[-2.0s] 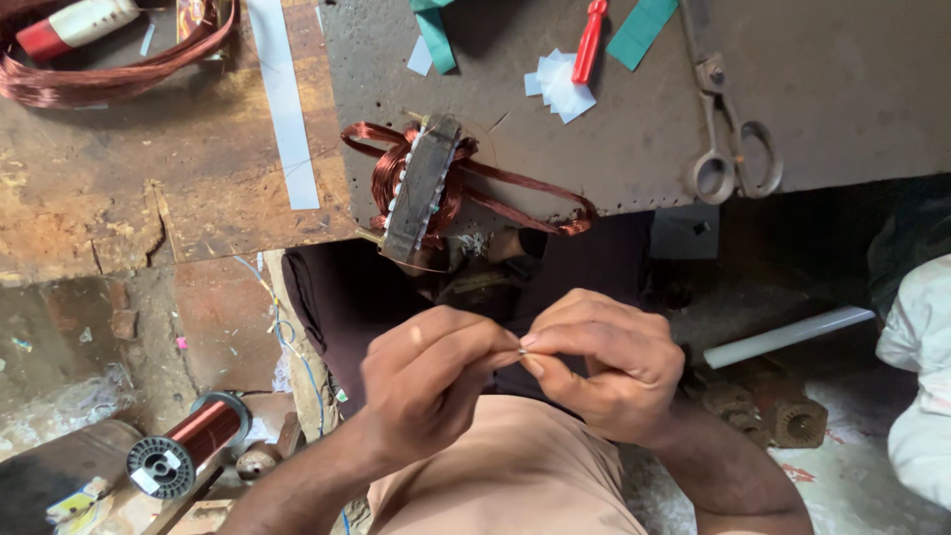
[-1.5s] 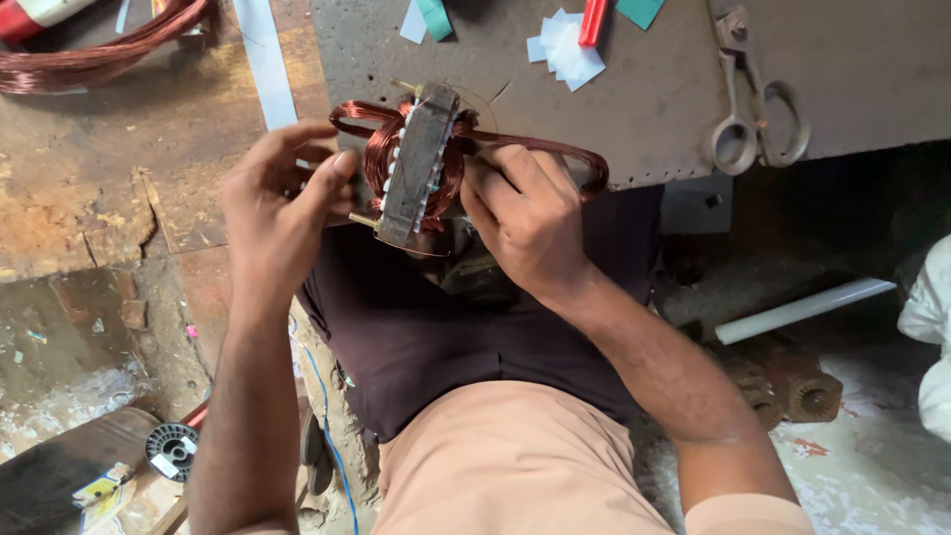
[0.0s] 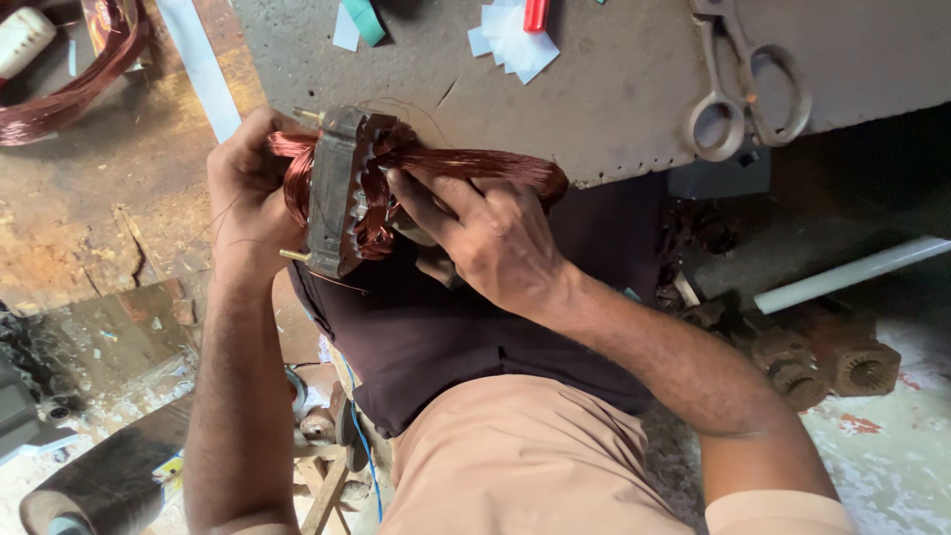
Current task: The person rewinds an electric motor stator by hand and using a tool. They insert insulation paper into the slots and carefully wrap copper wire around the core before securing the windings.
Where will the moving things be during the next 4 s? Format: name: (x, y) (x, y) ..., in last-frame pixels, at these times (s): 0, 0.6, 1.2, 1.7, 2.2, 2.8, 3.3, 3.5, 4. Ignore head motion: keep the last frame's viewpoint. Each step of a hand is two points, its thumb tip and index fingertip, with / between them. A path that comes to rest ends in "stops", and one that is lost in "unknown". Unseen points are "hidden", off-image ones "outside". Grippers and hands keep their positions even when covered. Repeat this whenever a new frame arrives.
motor stator with copper windings: (342, 190) (346, 198) (374, 198) (379, 195) (370, 196) (369, 197) (379, 198) (400, 201) (406, 202)
left hand: (339, 152)/(313, 151) (321, 161)/(297, 126) (123, 181)/(146, 171) (328, 180)/(335, 159) (345, 212)/(361, 179) (337, 215)/(362, 183) (364, 183)/(368, 161) (379, 171)/(395, 146) (378, 174)/(394, 153)
right hand: (427, 260)/(396, 173) (432, 228)/(404, 189) (400, 206)/(385, 193) (431, 212)/(437, 174) (434, 217)/(434, 202) (438, 209)/(429, 195) (438, 216)/(445, 212) (447, 232)/(453, 231) (525, 261)/(521, 248)

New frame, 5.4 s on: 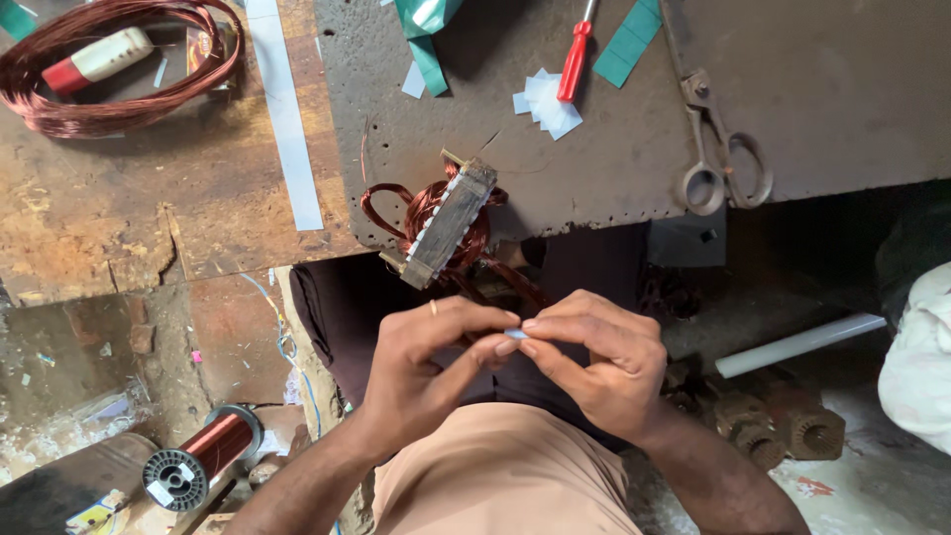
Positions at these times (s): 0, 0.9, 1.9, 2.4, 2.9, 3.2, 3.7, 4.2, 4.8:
left hand: (507, 341)/(511, 320) (379, 187)/(375, 179) (420, 195)/(423, 182) (421, 203)/(422, 188) (425, 205)/(420, 192) (429, 205)/(425, 189) (424, 205)/(423, 183) (418, 201)/(419, 184) (408, 198)/(411, 180)
right hand: (527, 338)/(533, 324) (481, 251)/(489, 243) (479, 243)/(491, 237) (477, 244)/(487, 232) (478, 248)/(489, 243) (473, 256)/(490, 254) (463, 262)/(496, 262) (472, 249)/(481, 244) (478, 271)/(466, 250)

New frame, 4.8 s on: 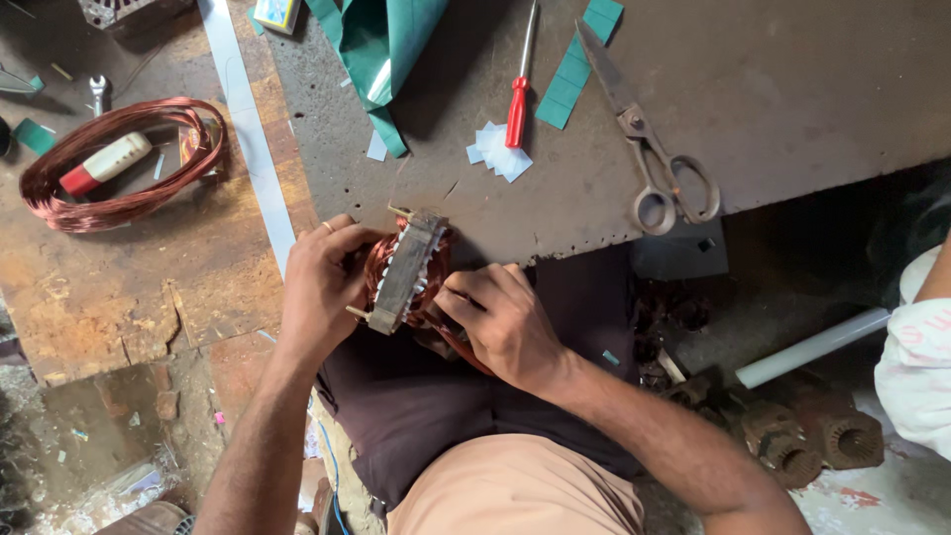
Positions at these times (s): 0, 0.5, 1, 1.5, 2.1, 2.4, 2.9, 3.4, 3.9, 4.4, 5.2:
motor stator with copper windings: (406, 272) (399, 275) (400, 275) (419, 277) (399, 248) (400, 248) (402, 277) (405, 275) (400, 272) stops
left hand: (386, 256)/(388, 239) (381, 258)/(383, 240) (376, 253)/(376, 241) (322, 189)/(236, 153) (389, 214)/(369, 191) (380, 227)/(356, 204) (305, 253)/(323, 218) (403, 246)/(423, 208) (595, 306)/(588, 293) (651, 253)/(613, 250) (582, 162)/(559, 173)
right hand: (457, 315)/(442, 298) (454, 314)/(434, 297) (452, 316)/(435, 301) (512, 326)/(509, 306) (559, 321)/(550, 322) (590, 375)/(574, 364) (638, 302)/(641, 289) (623, 297)/(625, 283) (634, 327)/(634, 325) (575, 345)/(560, 340) (552, 309)/(526, 291)

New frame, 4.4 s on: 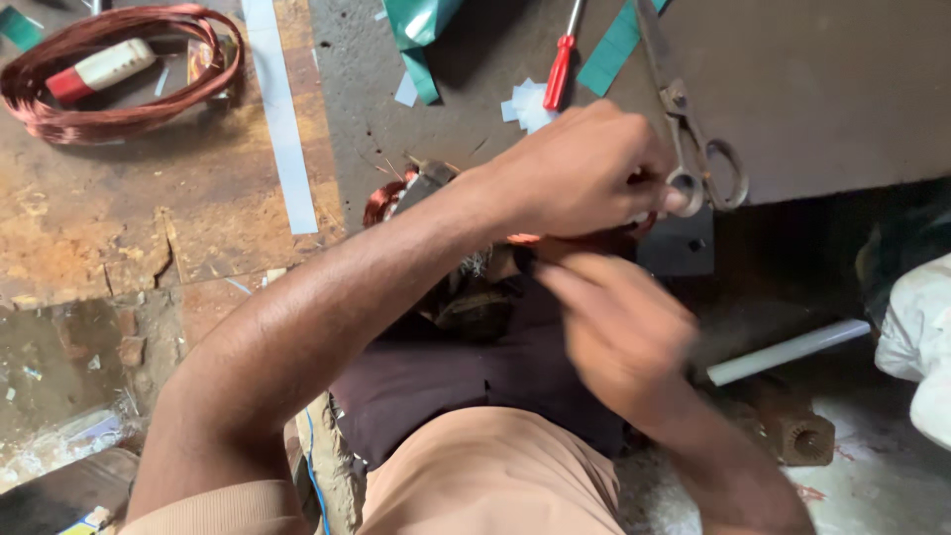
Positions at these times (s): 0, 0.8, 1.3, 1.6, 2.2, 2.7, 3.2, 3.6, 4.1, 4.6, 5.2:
motor stator with copper windings: (416, 193) (414, 195) (417, 204) (419, 209) (421, 218) stops
left hand: (671, 204)/(631, 201) (611, 112)/(585, 122) (587, 109)/(560, 122) (631, 88)/(574, 129) (317, 71)/(335, 87) (402, 229)/(420, 222) (414, 206)/(428, 181) (406, 206)/(422, 184) (413, 213)/(424, 200) (411, 206)/(413, 194) (412, 204)/(411, 193)
right hand: (581, 292)/(567, 286) (564, 251)/(542, 229) (540, 196)/(517, 173) (507, 225)/(507, 217) (458, 238)/(452, 240) (452, 236)/(461, 235) (456, 235)/(473, 240) (455, 233)/(479, 240) (447, 236)/(476, 237) (450, 230)/(471, 228) (456, 237)/(469, 225)

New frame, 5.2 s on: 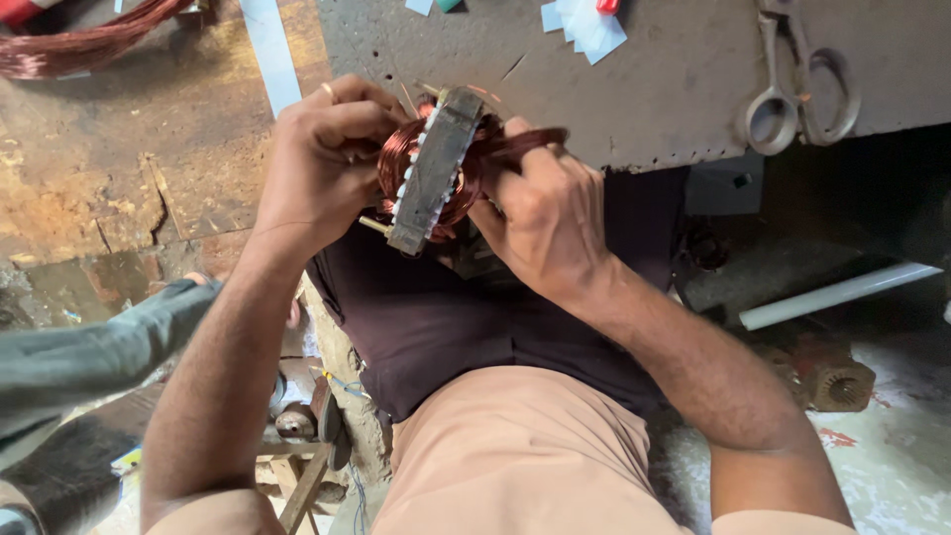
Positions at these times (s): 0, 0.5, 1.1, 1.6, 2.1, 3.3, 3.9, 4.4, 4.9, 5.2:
motor stator with copper windings: (434, 169) (438, 174) (427, 175) (414, 167) (418, 172) (404, 154) (400, 155) (403, 160) (409, 165) (411, 162)
left hand: (413, 153)/(411, 139) (408, 141)/(403, 135) (380, 149)/(397, 115) (358, 139)/(378, 105) (371, 147)/(379, 115) (390, 135)/(399, 96) (379, 145)/(410, 105) (385, 161)/(393, 114) (381, 156)/(391, 110) (372, 164)/(366, 134)
right hand: (468, 196)/(484, 182) (466, 192)/(480, 181) (463, 196)/(481, 187) (484, 176)/(489, 169) (464, 179)/(477, 171) (475, 199)/(464, 175) (466, 201)/(467, 181) (459, 154)/(487, 156) (479, 158)/(486, 153) (419, 243)/(427, 197)

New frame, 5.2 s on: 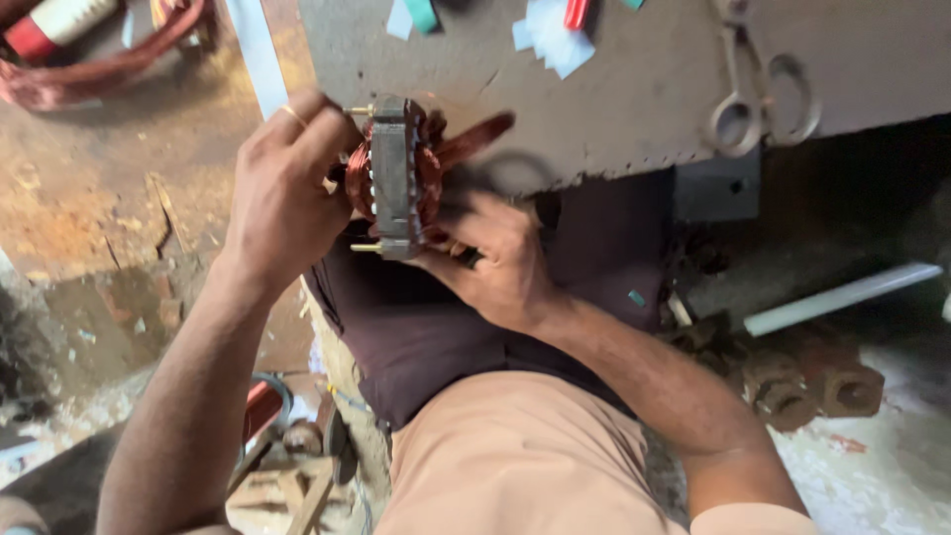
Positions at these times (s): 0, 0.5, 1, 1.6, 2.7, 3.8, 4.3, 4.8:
motor stator with copper windings: (395, 177) (405, 148) (400, 156) (405, 154) (399, 157) stops
left hand: (360, 180)/(352, 151) (363, 146)/(360, 81) (357, 174)/(381, 129) (368, 178)/(392, 132) (380, 168)/(401, 123) (362, 174)/(389, 133) (361, 167)/(375, 149) (385, 157)/(388, 123)
right hand: (404, 255)/(410, 210) (503, 160)/(505, 132) (484, 179)/(491, 148) (506, 177)/(502, 152) (449, 176)/(465, 172) (451, 157)/(454, 152) (457, 172)/(464, 167) (458, 169)/(464, 163)

